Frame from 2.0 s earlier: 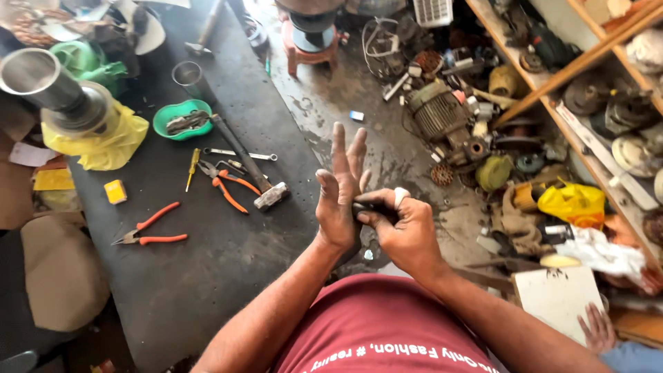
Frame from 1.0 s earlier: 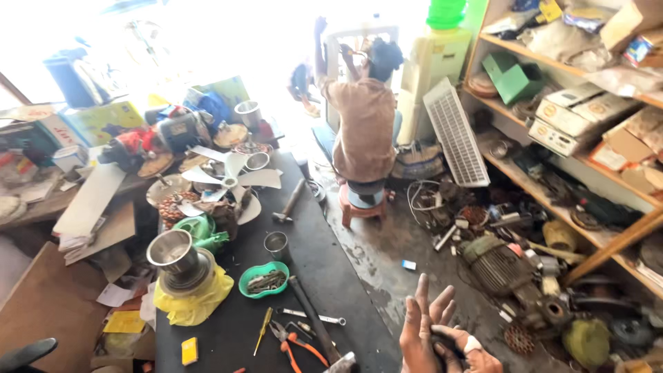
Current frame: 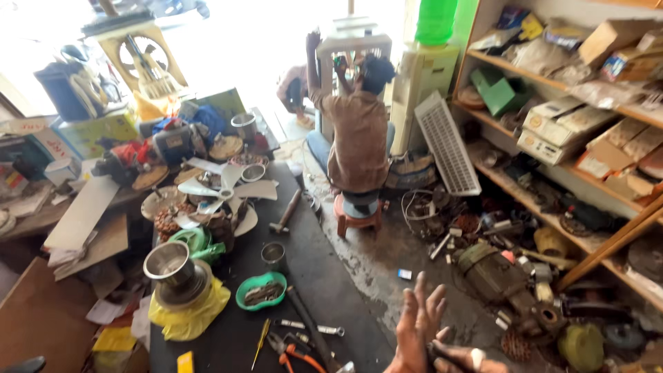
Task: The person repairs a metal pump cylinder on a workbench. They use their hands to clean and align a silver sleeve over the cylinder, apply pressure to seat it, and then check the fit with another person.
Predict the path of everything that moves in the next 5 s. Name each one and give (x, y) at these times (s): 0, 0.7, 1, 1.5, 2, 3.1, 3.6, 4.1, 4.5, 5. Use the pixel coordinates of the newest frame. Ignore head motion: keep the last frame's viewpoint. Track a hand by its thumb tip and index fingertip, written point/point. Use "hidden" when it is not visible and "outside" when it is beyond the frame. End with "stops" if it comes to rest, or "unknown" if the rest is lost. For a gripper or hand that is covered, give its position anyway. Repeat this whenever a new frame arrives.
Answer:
dark grey putty lump: (434, 352) (438, 351) outside outside hidden hidden hidden outside outside outside
left hand: (400, 291)/(421, 275) (393, 289)/(426, 273) (418, 311)/(443, 285) (430, 325)/(447, 303) (537, 367)/(557, 335) outside outside outside outside/(445, 336) (405, 340)/(428, 310)
right hand: outside/(458, 365) (446, 362)/(436, 332) outside/(458, 363) outside/(464, 366) outside/(611, 353) outside outside outside outside outside

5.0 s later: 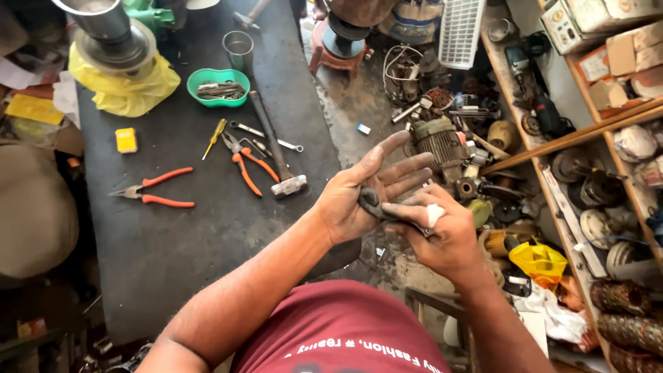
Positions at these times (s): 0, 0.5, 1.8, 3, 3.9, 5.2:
dark grey putty lump: (372, 202) (368, 189) (354, 185) (366, 200) (395, 224) (564, 366)
left hand: (374, 146)/(405, 133) (355, 114)/(409, 128) (353, 112)/(398, 139) (372, 137)/(404, 165) (404, 156)/(428, 171) (592, 300)/(576, 278)
right hand: (387, 227)/(386, 198) (371, 204)/(375, 180) (351, 183)/(357, 163) (371, 209)/(381, 172) (392, 227)/(401, 203) (551, 366)/(563, 351)

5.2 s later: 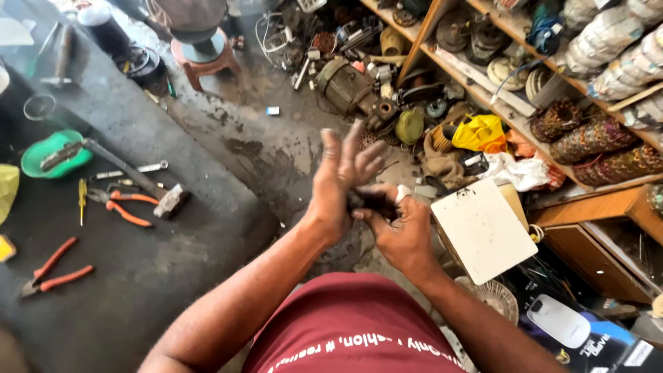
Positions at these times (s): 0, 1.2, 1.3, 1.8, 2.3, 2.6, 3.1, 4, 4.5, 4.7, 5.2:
dark grey putty lump: (365, 200) (314, 255) (320, 254) (314, 237) (238, 213) (160, 197) (119, 182) (104, 153) (111, 137) (108, 129) (173, 160)
left hand: (316, 132)/(354, 123) (238, 220)/(283, 179) (242, 213)/(294, 179) (248, 208)/(286, 165) (144, 199)/(189, 147) (61, 176)/(109, 127) (4, 172)/(63, 114) (21, 118)/(97, 92) (25, 96)/(95, 71) (37, 92)/(103, 73) (112, 100)/(179, 96)
right hand: (358, 207)/(358, 189) (335, 256)/(314, 236) (342, 257)/(317, 244) (322, 239)/(312, 222) (243, 219)/(233, 206) (170, 203)/(150, 176) (139, 185)/(126, 171) (112, 158)/(103, 141) (123, 143)/(117, 128) (112, 138)/(103, 115) (174, 167)/(168, 154)

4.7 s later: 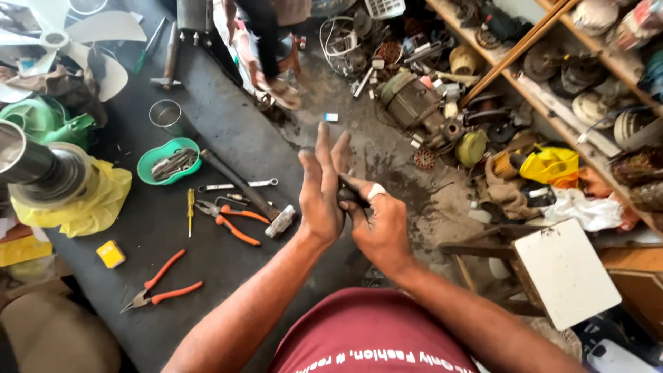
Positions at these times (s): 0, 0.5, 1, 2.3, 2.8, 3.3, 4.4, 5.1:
dark grey putty lump: (348, 195) (395, 226) (482, 244) hidden (606, 317) (545, 310) hidden (375, 241)
left hand: (299, 159)/(324, 125) (365, 168)/(391, 152) (469, 209)/(463, 176) (614, 278)/(565, 231) (575, 276)/(554, 222) (506, 296)/(489, 240) (368, 240)/(375, 201) (343, 201)/(368, 168)
right hand: (350, 204)/(348, 181) (389, 231)/(385, 218) (491, 270)/(506, 212) outside/(661, 233) outside/(615, 240) (573, 320)/(554, 297) (386, 238)/(389, 189) (370, 242)/(366, 233)

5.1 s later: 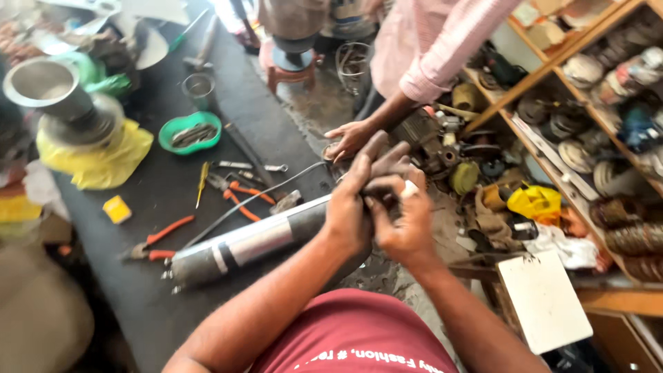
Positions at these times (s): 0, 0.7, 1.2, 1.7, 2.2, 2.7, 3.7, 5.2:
dark grey putty lump: (375, 200) (361, 191) (370, 165) (379, 138) hidden hidden (384, 242) (338, 222)
left hand: (353, 154)/(378, 135) (356, 152)/(371, 144) (365, 148)/(386, 149) (381, 137)/(373, 121) (371, 157)/(355, 141) (349, 214)/(352, 193) (347, 211)/(375, 182) (315, 170)/(340, 169)
right hand: (370, 202)/(368, 190) (373, 164)/(387, 129) (376, 167)/(372, 144) (399, 166)/(391, 142) (397, 212)/(391, 188) (399, 211)/(363, 187) (434, 202)/(386, 176) (343, 188)/(360, 161)

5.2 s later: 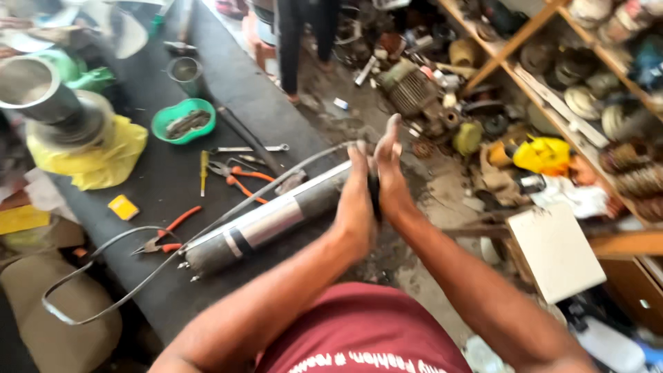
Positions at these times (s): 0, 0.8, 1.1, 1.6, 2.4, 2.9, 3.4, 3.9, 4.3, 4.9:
dark grey putty lump: (374, 195) hidden hidden hidden (371, 205) (402, 211) (433, 218) (403, 209) (388, 233) (329, 230)
left hand: (345, 141)/(367, 136) (327, 127)/(347, 108) (306, 105)/(360, 102) (319, 134)/(366, 141) (344, 157)/(379, 139) (399, 169)/(419, 154) (383, 178)/(393, 155) (361, 192)/(390, 152) (348, 202)/(424, 205) (311, 200)/(335, 187)
right hand: (382, 159)/(393, 127) (306, 125)/(308, 86) (325, 150)/(328, 102) (360, 124)/(377, 96) (442, 151)/(438, 106) (419, 168)/(434, 127) (438, 176)/(428, 124) (431, 164)/(389, 123) (404, 219)/(381, 208) (346, 243)/(336, 217)

